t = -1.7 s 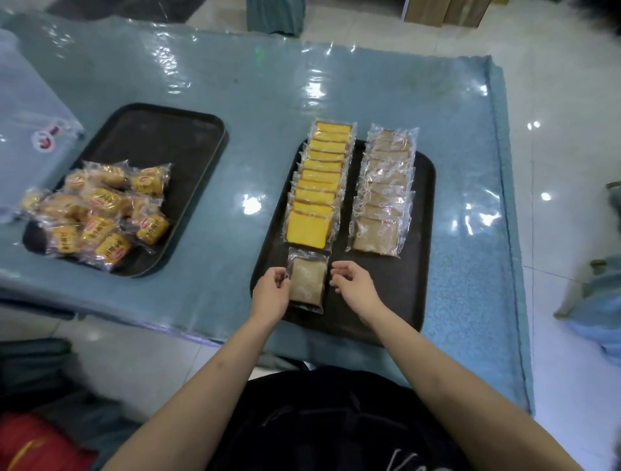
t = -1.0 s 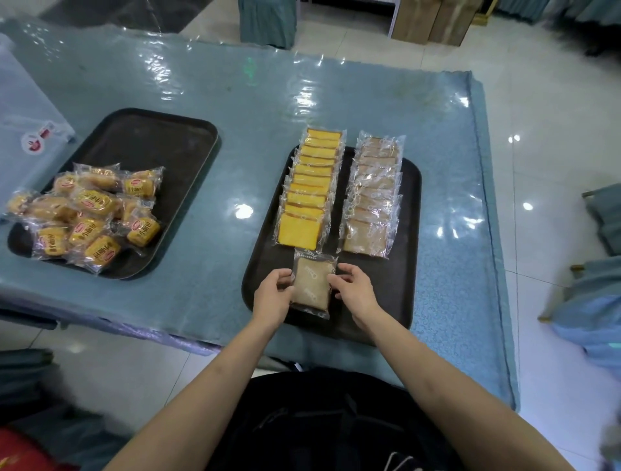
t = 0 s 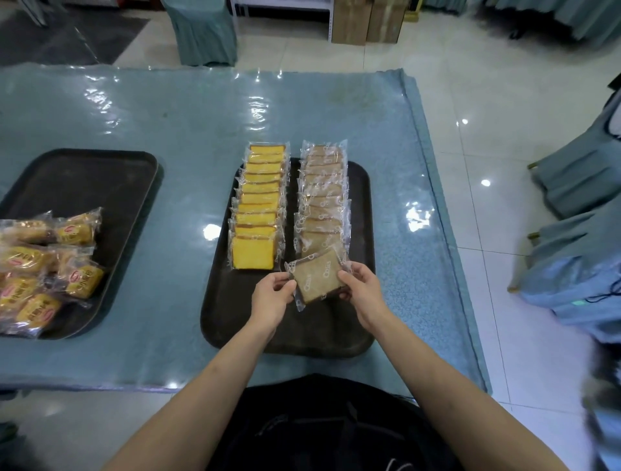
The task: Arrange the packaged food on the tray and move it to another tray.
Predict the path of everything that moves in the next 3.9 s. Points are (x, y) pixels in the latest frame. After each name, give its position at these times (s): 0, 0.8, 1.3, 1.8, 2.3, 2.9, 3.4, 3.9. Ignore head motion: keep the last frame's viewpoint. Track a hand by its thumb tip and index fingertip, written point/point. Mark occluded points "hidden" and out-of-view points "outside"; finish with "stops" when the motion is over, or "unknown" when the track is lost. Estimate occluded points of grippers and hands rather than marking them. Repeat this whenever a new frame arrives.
brown cake slice in clear wrapper: (317, 276) (323, 261) (321, 260) (323, 261) (319, 265) stops
left hand: (291, 283)/(287, 275) (299, 265)/(297, 248) (303, 271)/(296, 249) (302, 265)/(292, 245) (269, 223)/(267, 211) (232, 167)/(237, 165) (236, 145)/(241, 144) (250, 155)/(256, 153)
right hand: (340, 273)/(340, 267) (342, 270)/(346, 255) (349, 270)/(352, 258) (351, 268)/(351, 255) (313, 236)/(312, 224) (280, 170)/(279, 163) (283, 138)/(284, 139) (287, 142)/(281, 151)

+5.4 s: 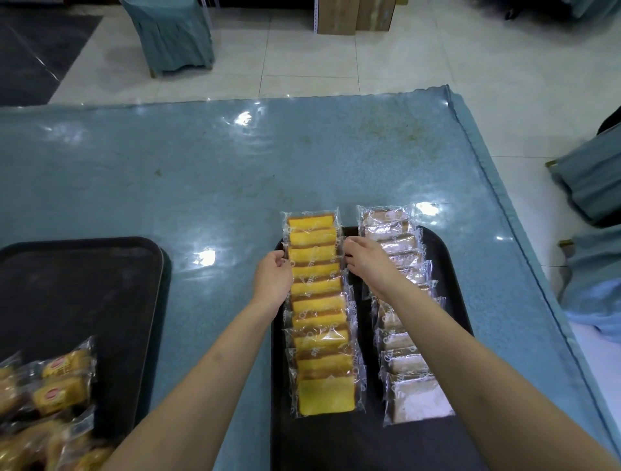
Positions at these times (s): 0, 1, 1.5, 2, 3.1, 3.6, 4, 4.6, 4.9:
left hand: (282, 261)/(284, 251) (279, 271)/(278, 259) (289, 270)/(286, 259) (290, 271)/(285, 258) (289, 285)/(295, 278) (279, 298)/(278, 281) (288, 308)/(293, 304) (288, 302)/(294, 293) (284, 311)/(282, 300)
right hand: (343, 239)/(337, 240) (347, 251)/(342, 249) (352, 253)/(347, 252) (351, 253)/(349, 251) (351, 273)/(344, 273) (356, 278)/(354, 270) (353, 288)/(352, 282) (354, 289)/(352, 285) (364, 293)/(362, 284)

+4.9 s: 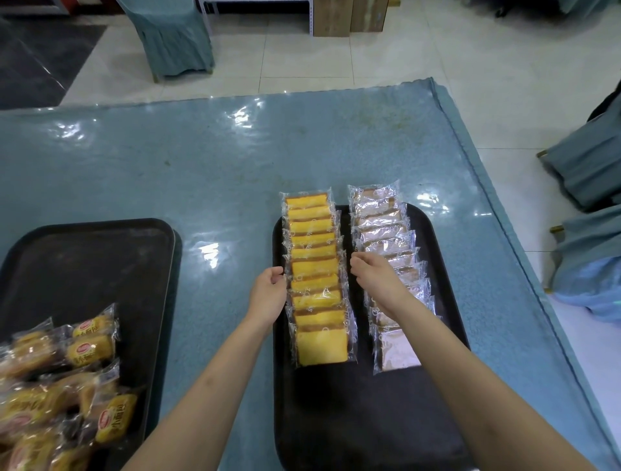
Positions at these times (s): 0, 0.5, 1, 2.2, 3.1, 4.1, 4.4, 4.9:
left hand: (283, 274)/(281, 267) (293, 283)/(296, 281) (288, 277)/(293, 273) (285, 302)/(286, 291) (281, 318)/(280, 306) (281, 333)/(282, 317) (289, 340)/(293, 329) (287, 345)/(287, 328)
right hand: (352, 256)/(352, 251) (346, 266)/(342, 266) (346, 266)/(347, 262) (350, 288)/(346, 298) (349, 302)/(347, 296) (356, 327)/(357, 315) (350, 336)/(357, 316) (350, 334)/(354, 316)

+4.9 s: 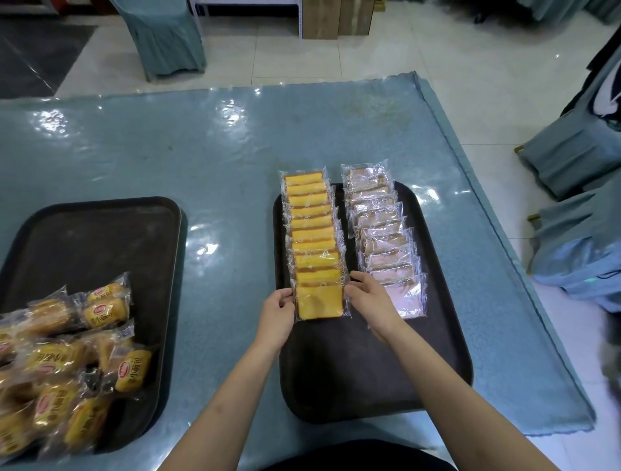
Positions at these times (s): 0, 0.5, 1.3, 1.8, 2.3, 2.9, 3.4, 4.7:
left hand: (290, 301)/(289, 289) (296, 299)/(298, 288) (299, 299)/(295, 286) (304, 261)/(302, 246) (349, 209)/(347, 198) (353, 174)/(347, 162) (354, 175)/(346, 163) (353, 187)/(341, 176)
right hand: (347, 287)/(350, 274) (342, 288)/(345, 277) (345, 283)/(349, 271) (370, 251)/(367, 240) (401, 202)/(398, 196) (402, 167)/(395, 160) (389, 177)/(379, 167) (394, 186)/(386, 183)

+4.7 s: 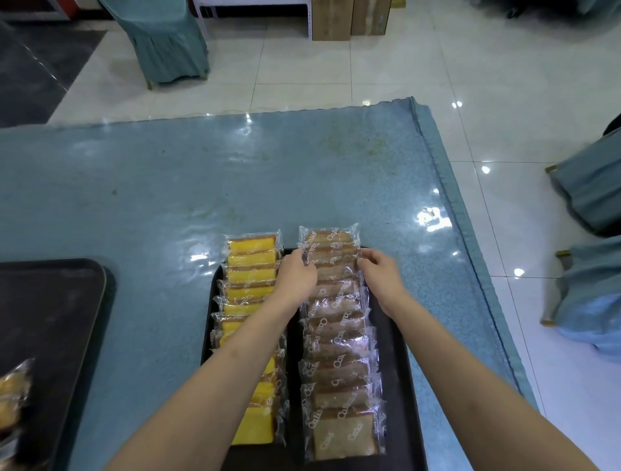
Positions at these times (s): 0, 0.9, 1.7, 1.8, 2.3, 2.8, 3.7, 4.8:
left hand: (306, 265)/(297, 245) (305, 282)/(297, 260) (304, 280)/(300, 250) (304, 281)/(301, 250) (309, 301)/(300, 271) (310, 300)/(304, 267) (304, 299)/(292, 268) (309, 308)/(311, 303)
right hand: (362, 261)/(354, 254) (366, 264)/(359, 262) (368, 271)/(358, 266) (370, 271)/(362, 264) (369, 280)/(364, 280) (366, 280)/(361, 279) (362, 282)/(367, 277) (360, 297)/(367, 291)

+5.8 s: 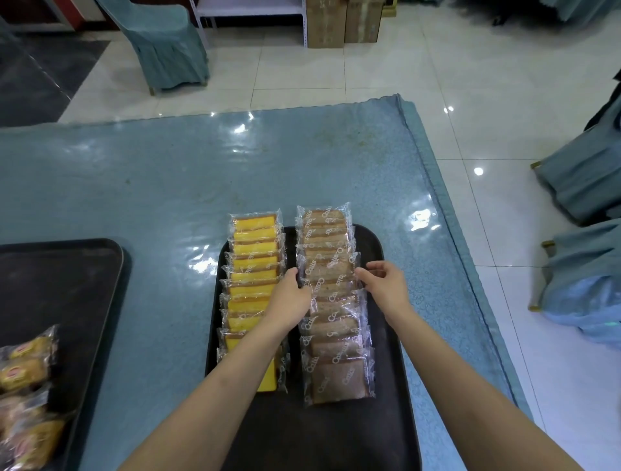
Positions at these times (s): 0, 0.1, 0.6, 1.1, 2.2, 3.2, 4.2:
left hand: (302, 284)/(293, 263) (304, 286)/(292, 267) (304, 292)/(300, 272) (305, 294)/(302, 270) (304, 317)/(302, 297) (305, 314)/(305, 291) (305, 334)/(301, 309)
right hand: (357, 269)/(367, 265) (355, 273)/(365, 273) (356, 280)/(357, 280) (354, 281)/(356, 278) (364, 297)/(361, 294) (355, 298)/(359, 295) (367, 317)/(364, 317)

